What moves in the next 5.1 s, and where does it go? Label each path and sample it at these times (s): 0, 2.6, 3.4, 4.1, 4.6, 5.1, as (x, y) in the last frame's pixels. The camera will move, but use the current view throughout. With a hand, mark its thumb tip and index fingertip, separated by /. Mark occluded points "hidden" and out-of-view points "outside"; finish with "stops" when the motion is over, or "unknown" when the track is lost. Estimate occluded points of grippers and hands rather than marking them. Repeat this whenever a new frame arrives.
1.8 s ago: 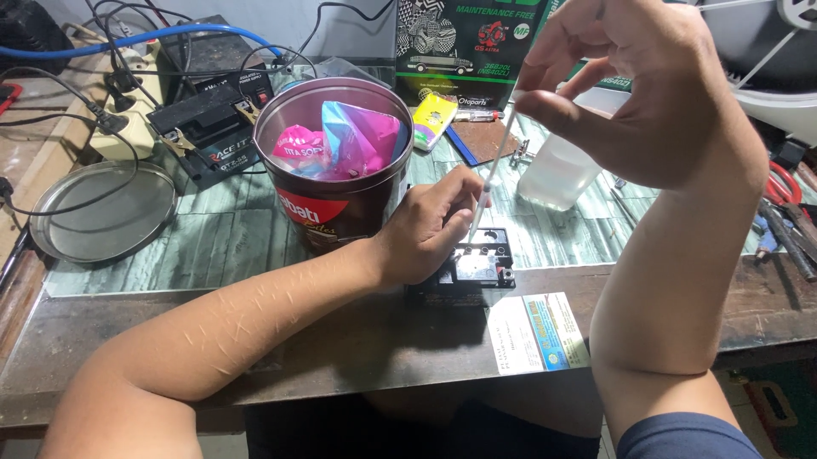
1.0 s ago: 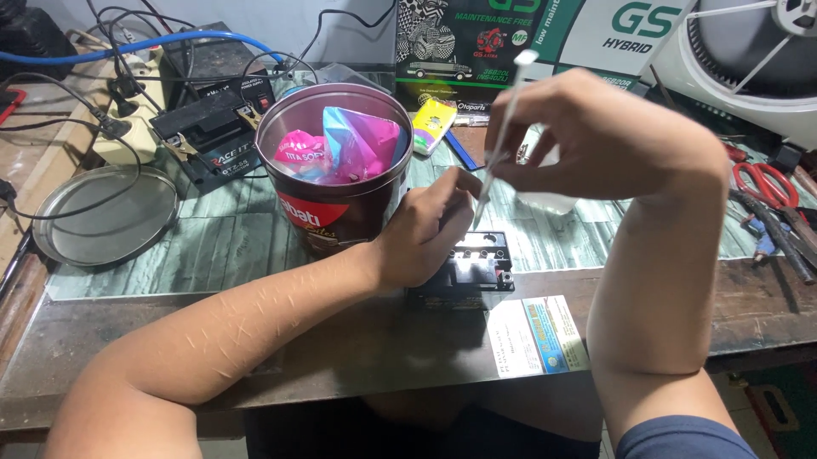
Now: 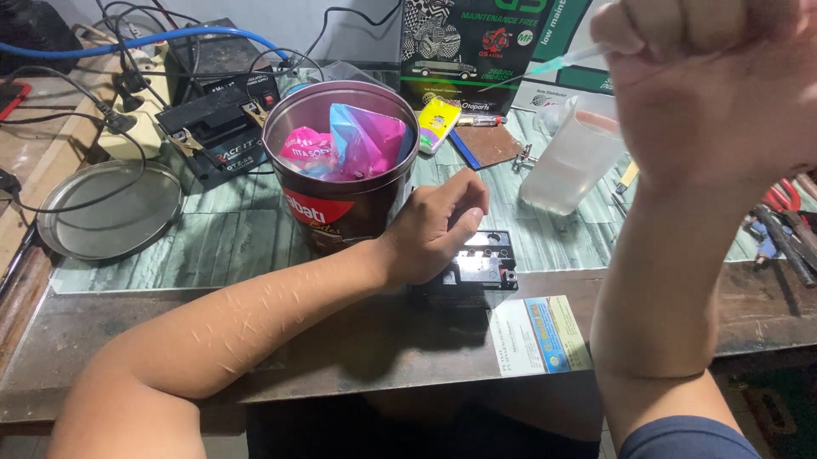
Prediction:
thin clear syringe with green needle hub: (581, 55) hidden hidden (563, 195) (566, 193) (552, 206)
left hand: (479, 213)/(480, 213) (481, 234)/(482, 226) (485, 237)/(485, 225) (448, 201)/(448, 209) (451, 208)/(454, 213) (453, 204)/(458, 208)

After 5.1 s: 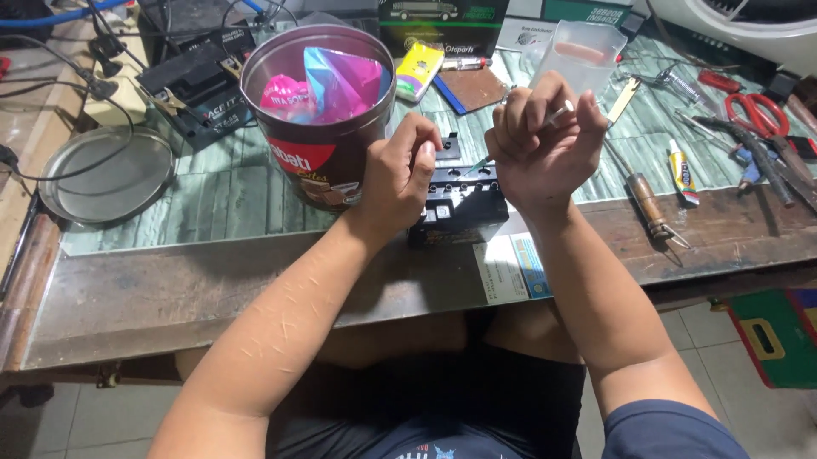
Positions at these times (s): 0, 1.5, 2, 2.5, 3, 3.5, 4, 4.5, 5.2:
thin clear syringe with green needle hub: (523, 138) (470, 133) (468, 134) (476, 134) (483, 136) (487, 135) (476, 136) (476, 141) (484, 143)
left hand: (430, 144)/(437, 149) (467, 158)/(458, 157) (471, 150)/(461, 153) (472, 147)/(466, 161) (476, 148)/(473, 161) (476, 149)/(470, 166) (472, 150)/(464, 163) (478, 155)/(461, 165) (480, 160)/(468, 170)
right hand: (584, 93)/(536, 128) (492, 108)/(470, 86) (479, 114)/(468, 114) (488, 118)/(470, 119) (499, 116)/(480, 119) (506, 119)/(485, 120) (489, 117)/(476, 117) (487, 120)/(474, 123) (491, 123)/(485, 125)

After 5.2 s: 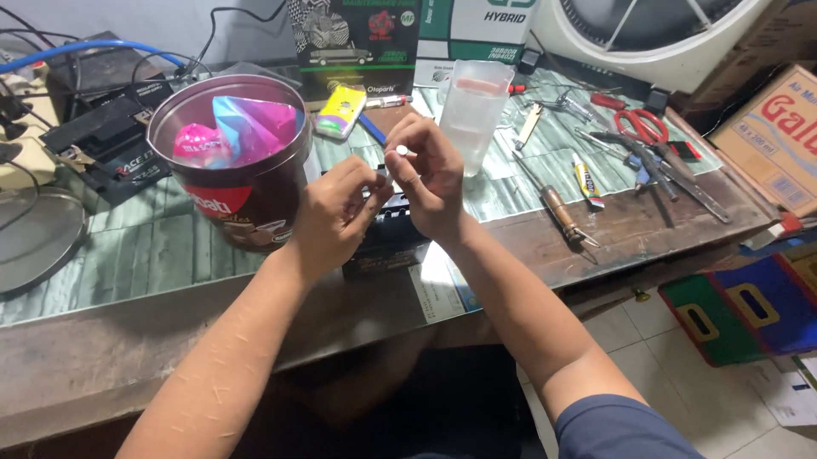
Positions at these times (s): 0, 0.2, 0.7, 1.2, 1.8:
thin clear syringe with green needle hub: (391, 172) (388, 173) (386, 173) (389, 176) (377, 162)
left hand: (391, 188)/(383, 198) (388, 185)/(384, 196) (387, 184)/(384, 191) (387, 187)/(384, 195) (375, 180)/(369, 190)
right hand: (390, 154)/(388, 156) (387, 153)/(387, 157) (392, 153)/(386, 154) (395, 152)/(391, 154) (391, 141)/(404, 143)

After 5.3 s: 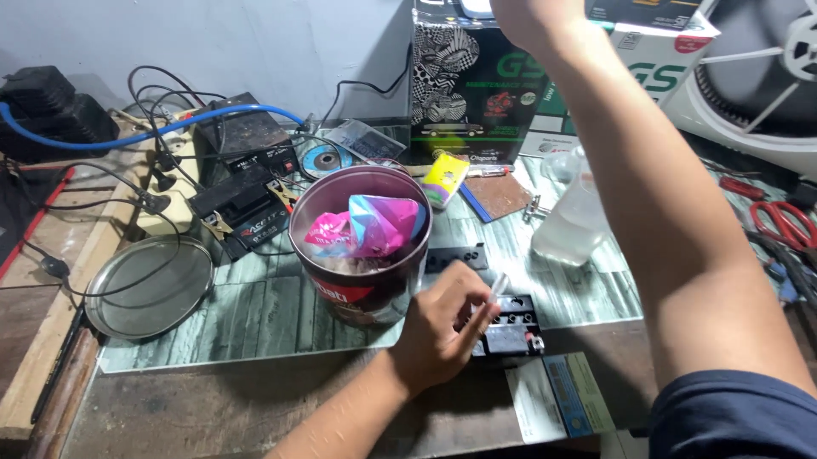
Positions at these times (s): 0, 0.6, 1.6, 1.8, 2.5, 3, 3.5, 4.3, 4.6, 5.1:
thin clear syringe with green needle hub: (493, 293) (494, 307) (509, 286) (509, 283) (509, 286) (514, 286) (511, 285) (539, 285) (596, 202) (508, 189)
left hand: (494, 306)/(490, 310) (500, 318)/(491, 312) (505, 310)/(504, 305) (502, 309)/(505, 300) (505, 315)/(503, 306) (507, 316)/(502, 311) (495, 304)/(489, 305) (492, 320)/(448, 290) (488, 355)/(456, 353) (512, 356)/(491, 359)

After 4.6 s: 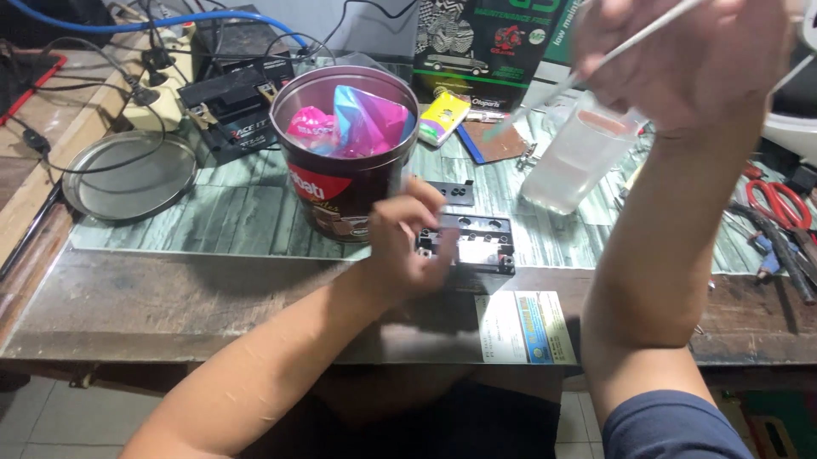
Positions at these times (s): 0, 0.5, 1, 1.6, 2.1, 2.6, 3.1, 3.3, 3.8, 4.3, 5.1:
thin clear syringe with green needle hub: (581, 74) (496, 57) (493, 64) (500, 56) (520, 67) (498, 115) (475, 166) (466, 171) (439, 173) (455, 179) (449, 179)
left hand: (456, 229)/(426, 226) (481, 245)/(460, 243) (481, 246)/(471, 234) (475, 248)/(466, 226) (468, 230)/(457, 233) (392, 196)/(387, 184) (406, 204)/(417, 191) (402, 197)/(413, 192) (429, 192)/(415, 178) (449, 189)/(450, 185) (451, 195)/(443, 204)
right hand: outside/(606, 27) outside outside/(515, 22) (529, 6)/outside (556, 6)/outside (592, 32)/(608, 35) (460, 141)/(464, 126) (453, 142)/(458, 129) (450, 167)/(427, 167) (452, 166)/(457, 151) (456, 173)/(468, 165)

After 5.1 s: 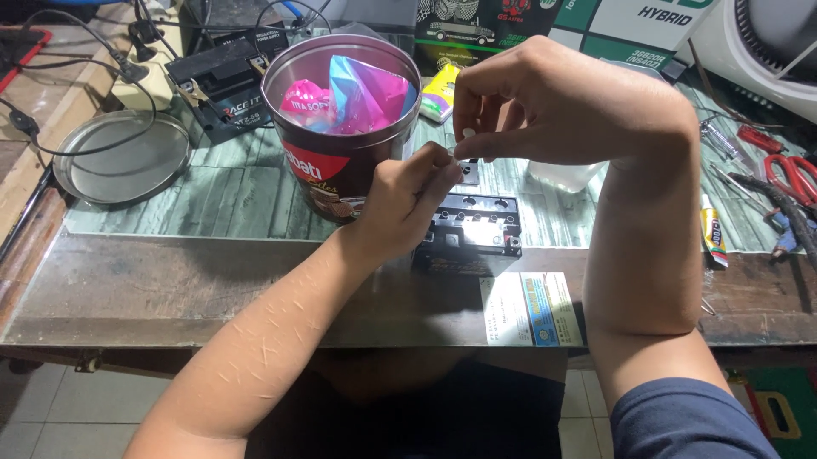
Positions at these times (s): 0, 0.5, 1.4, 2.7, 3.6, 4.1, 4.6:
thin clear syringe with green needle hub: (453, 156) (459, 162) (462, 156) (468, 156) (461, 167) (433, 45) outside
left hand: (455, 173)/(446, 183) (458, 176)/(456, 181) (455, 174)/(452, 184) (461, 179)/(458, 186) (458, 178)/(450, 184) (471, 91)/(473, 45) outside
right hand: (460, 150)/(473, 140) (470, 151)/(492, 147) (469, 145)/(495, 127) (511, 97)/(532, 91) (488, 110)/(536, 98) (569, 30)/(592, 20) outside

